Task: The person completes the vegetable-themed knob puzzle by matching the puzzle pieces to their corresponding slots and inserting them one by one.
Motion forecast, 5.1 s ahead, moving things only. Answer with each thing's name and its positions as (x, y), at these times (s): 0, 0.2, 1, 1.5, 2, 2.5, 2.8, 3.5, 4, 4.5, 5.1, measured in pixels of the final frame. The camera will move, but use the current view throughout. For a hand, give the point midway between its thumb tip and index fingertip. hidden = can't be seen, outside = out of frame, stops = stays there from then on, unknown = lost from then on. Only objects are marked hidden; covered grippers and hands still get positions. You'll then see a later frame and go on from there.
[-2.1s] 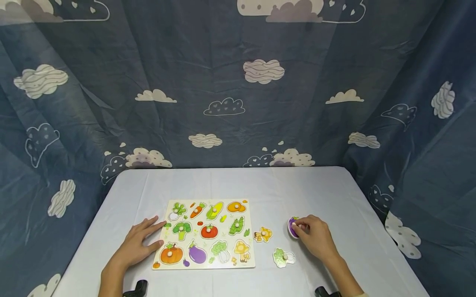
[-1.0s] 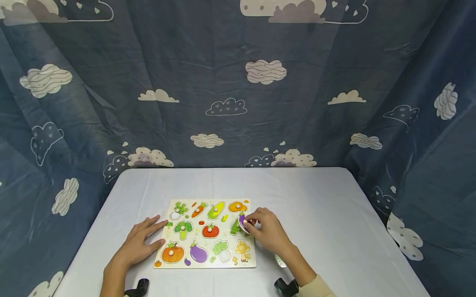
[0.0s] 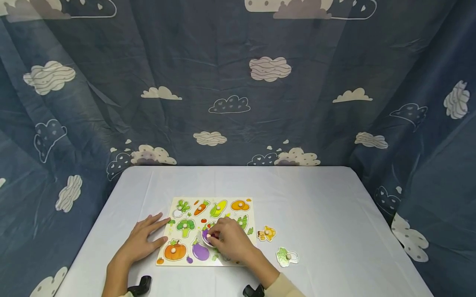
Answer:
purple eggplant puzzle piece: (208, 238) (203, 243) (199, 249) stops
right hand: (215, 236) (210, 241) (206, 247) (204, 249) (204, 248) (220, 233) (235, 226) (268, 228) (285, 237) (294, 247) (293, 256)

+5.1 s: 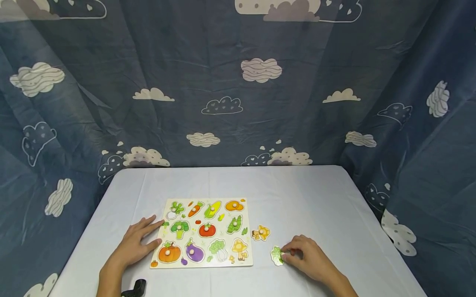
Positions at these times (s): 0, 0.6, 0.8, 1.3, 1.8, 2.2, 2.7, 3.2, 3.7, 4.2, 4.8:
green and white cabbage puzzle piece: (280, 256) (279, 253) (279, 250) (272, 240) (256, 231) (248, 231) (235, 236) (222, 244) (220, 248) stops
right hand: (287, 253) (287, 252) (286, 250) (279, 241) (264, 233) (255, 232) (241, 236) (230, 244) (226, 248) stops

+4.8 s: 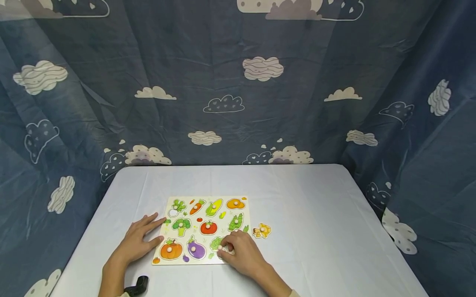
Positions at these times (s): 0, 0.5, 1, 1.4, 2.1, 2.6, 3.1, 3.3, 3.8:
yellow-orange mushroom puzzle piece: (262, 231) (262, 231) (262, 231) (262, 231) (263, 231) (263, 228) (267, 221) (267, 219) (258, 222)
right hand: (227, 249) (241, 236) (257, 227) (263, 223) (266, 228) (271, 229) (274, 222) (274, 220) (265, 222)

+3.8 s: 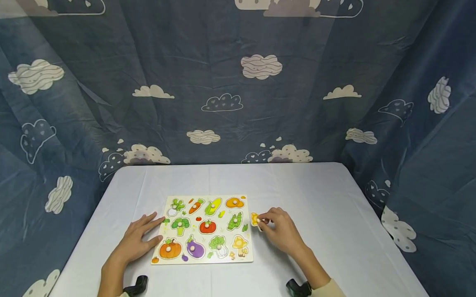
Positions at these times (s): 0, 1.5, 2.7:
yellow-orange mushroom puzzle piece: (257, 221) (238, 245) hidden
right hand: (264, 221) (246, 245) unknown

